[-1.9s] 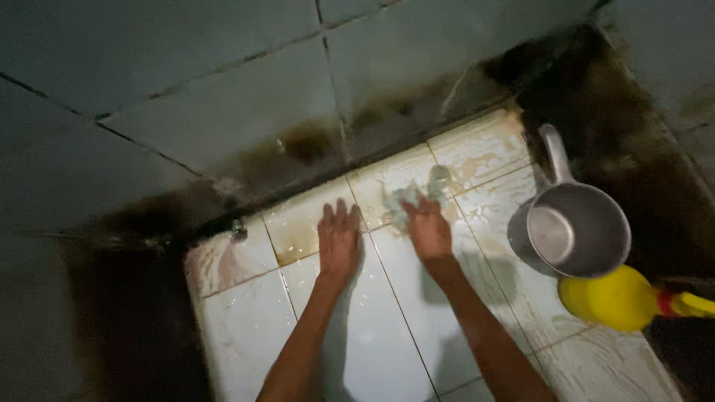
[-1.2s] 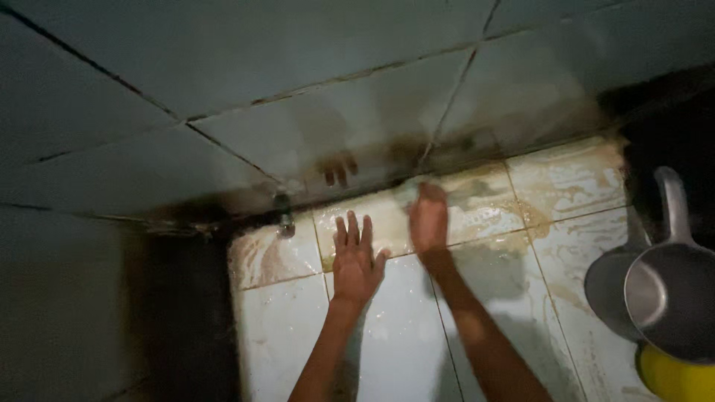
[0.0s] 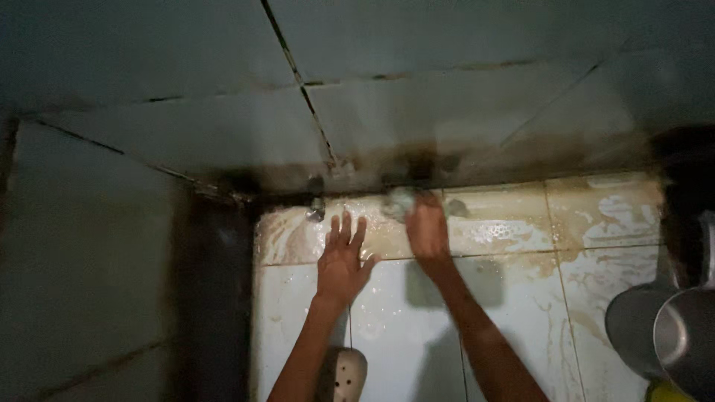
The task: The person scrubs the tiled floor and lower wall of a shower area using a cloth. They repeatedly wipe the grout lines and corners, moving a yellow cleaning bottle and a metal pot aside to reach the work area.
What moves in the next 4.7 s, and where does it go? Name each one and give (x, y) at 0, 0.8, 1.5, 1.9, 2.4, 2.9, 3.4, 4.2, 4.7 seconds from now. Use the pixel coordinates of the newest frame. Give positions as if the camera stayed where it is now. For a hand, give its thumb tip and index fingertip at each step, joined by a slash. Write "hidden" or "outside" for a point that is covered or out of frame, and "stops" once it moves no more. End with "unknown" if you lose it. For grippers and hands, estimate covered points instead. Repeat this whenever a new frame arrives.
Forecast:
pale blue-green scrubbing cloth: (404, 203) (340, 203) (343, 202) (423, 198) (359, 199) (507, 192) (338, 213) (358, 206) (341, 210)
left hand: (379, 256)/(362, 215) (363, 261)/(341, 219) (358, 258)/(340, 220) (368, 266)/(337, 218) (369, 262)/(341, 218) (372, 265)/(339, 215) (362, 269)/(343, 228) (361, 280)/(327, 221) (361, 278)/(325, 222)
right hand: (412, 212)/(416, 198) (354, 214)/(357, 205) (354, 211)/(358, 213) (414, 210)/(441, 196) (368, 210)/(370, 199) (493, 207)/(516, 196) (358, 220)/(357, 216) (366, 217)/(368, 201) (358, 212)/(352, 199)

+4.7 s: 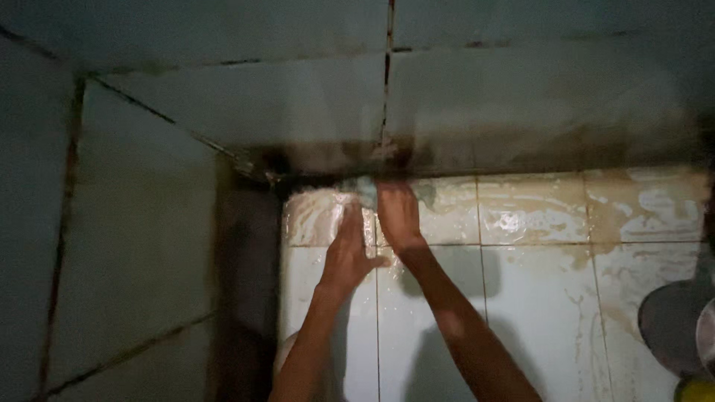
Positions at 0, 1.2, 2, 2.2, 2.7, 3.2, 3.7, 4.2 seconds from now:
pale blue-green scrubbing cloth: (369, 193) (370, 199) (380, 239) (463, 225) (376, 230) (439, 231) (494, 237) (467, 223)
left hand: (388, 261)/(355, 203) (388, 265)/(356, 205) (392, 266)/(358, 202) (393, 265)/(360, 202) (394, 259)/(364, 201) (402, 262)/(372, 202) (417, 260)/(397, 201) (465, 254)/(461, 204)
right hand: (386, 195)/(380, 183) (386, 207)/(380, 192) (396, 251)/(390, 234) (464, 242)/(470, 220) (393, 244)/(383, 222) (445, 238)/(433, 222) (507, 251)/(500, 224) (474, 232)/(466, 212)

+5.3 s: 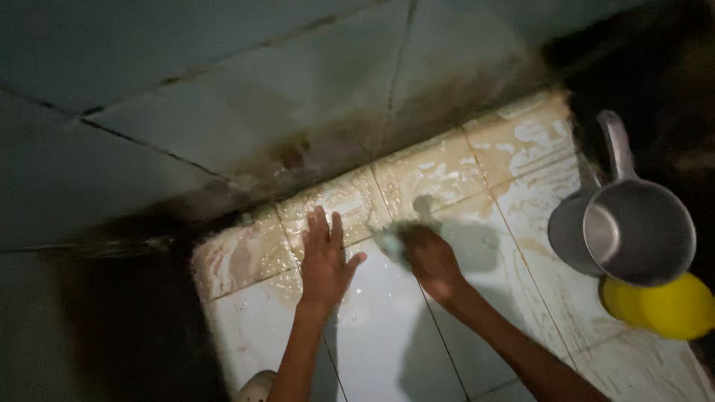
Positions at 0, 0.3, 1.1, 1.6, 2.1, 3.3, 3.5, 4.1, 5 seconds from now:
pale blue-green scrubbing cloth: (393, 241) (371, 180) (388, 222) (472, 193) (479, 162) (299, 284) (317, 253) (223, 284) (263, 262)
left hand: (363, 257)/(333, 214) (368, 255)/(343, 214) (399, 249)/(377, 203) (411, 243)/(396, 195) (415, 238)/(396, 193) (288, 288)/(282, 252) (262, 289)/(254, 264) (221, 313)/(198, 289) (264, 285)/(248, 254)
right hand: (416, 255)/(400, 232) (390, 187)/(378, 167) (403, 237)/(405, 218) (491, 205)/(487, 184) (492, 164)/(492, 151) (321, 294)/(310, 265) (336, 259)/(322, 234) (248, 287)/(231, 258) (274, 271)/(265, 245)

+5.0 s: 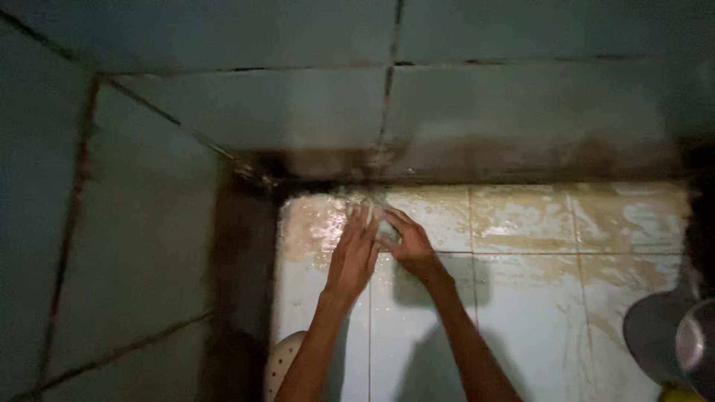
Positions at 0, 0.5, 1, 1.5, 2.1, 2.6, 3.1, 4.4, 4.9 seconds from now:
pale blue-green scrubbing cloth: (380, 224) (427, 210) (441, 204) (403, 211) (402, 222) (361, 217) (281, 232) (280, 247) (262, 297)
left hand: (376, 243)/(376, 211) (423, 227)/(438, 207) (439, 225)/(450, 203) (408, 232)/(406, 202) (396, 240)/(393, 223) (364, 234)/(363, 209) (291, 238)/(281, 232) (284, 304)/(269, 276) (284, 327)/(272, 306)
right hand: (383, 237)/(383, 212) (452, 248)/(477, 217) (469, 245)/(498, 217) (423, 241)/(445, 206) (405, 239)/(425, 201) (388, 239)/(413, 206) (374, 240)/(401, 200) (295, 249)/(271, 231) (281, 289)/(251, 275)

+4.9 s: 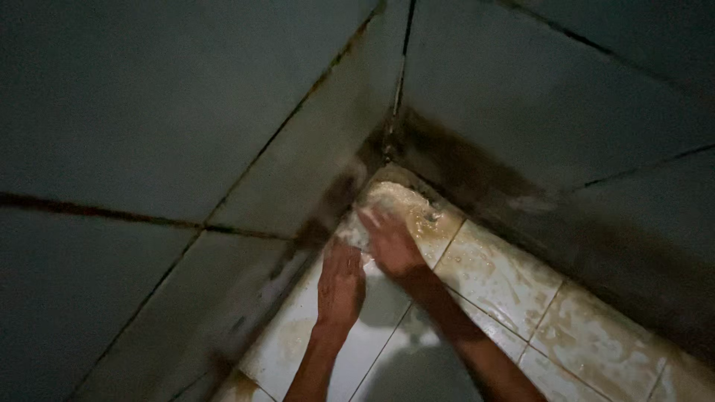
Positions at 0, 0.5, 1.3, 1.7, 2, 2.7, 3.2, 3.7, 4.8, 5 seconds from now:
pale blue-green scrubbing cloth: (356, 229) (352, 226) (352, 230) (387, 173) (347, 234) (428, 189) (425, 197) (421, 198) (365, 222) (382, 242)
left hand: (351, 267)/(354, 242) (349, 268)/(346, 250) (365, 273)/(355, 249) (378, 279)/(361, 244) (377, 276)/(360, 240) (384, 283)/(364, 242) (381, 287)/(359, 246) (388, 300)/(362, 251) (407, 322)/(369, 271) (402, 320)/(366, 271)
right hand: (375, 235)/(362, 205) (368, 229)/(361, 206) (370, 233)/(365, 210) (399, 179)/(394, 157) (362, 232)/(353, 210) (444, 205)/(438, 190) (440, 212)/(432, 190) (434, 219)/(431, 186) (376, 232)/(365, 211) (397, 251)/(389, 228)

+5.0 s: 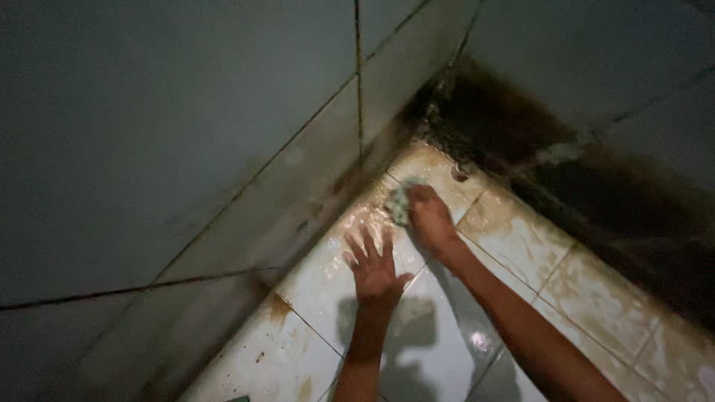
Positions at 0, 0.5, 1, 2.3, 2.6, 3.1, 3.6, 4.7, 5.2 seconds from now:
pale blue-green scrubbing cloth: (402, 202) (444, 230) (416, 206) (369, 197) (413, 155) (434, 132) (416, 157) (424, 156) (346, 222)
left hand: (416, 275)/(385, 227) (412, 277)/(381, 225) (421, 271)/(386, 223) (419, 271)/(384, 226) (427, 266)/(388, 219) (426, 276)/(390, 222) (429, 270)/(389, 222) (439, 276)/(400, 227) (330, 308)/(283, 280)
right hand: (416, 212)/(410, 189) (449, 245)/(450, 227) (414, 215)/(424, 193) (377, 201)/(376, 187) (420, 152)/(420, 141) (439, 143)/(441, 119) (429, 153)/(431, 151) (420, 155)/(418, 147) (362, 220)/(353, 203)

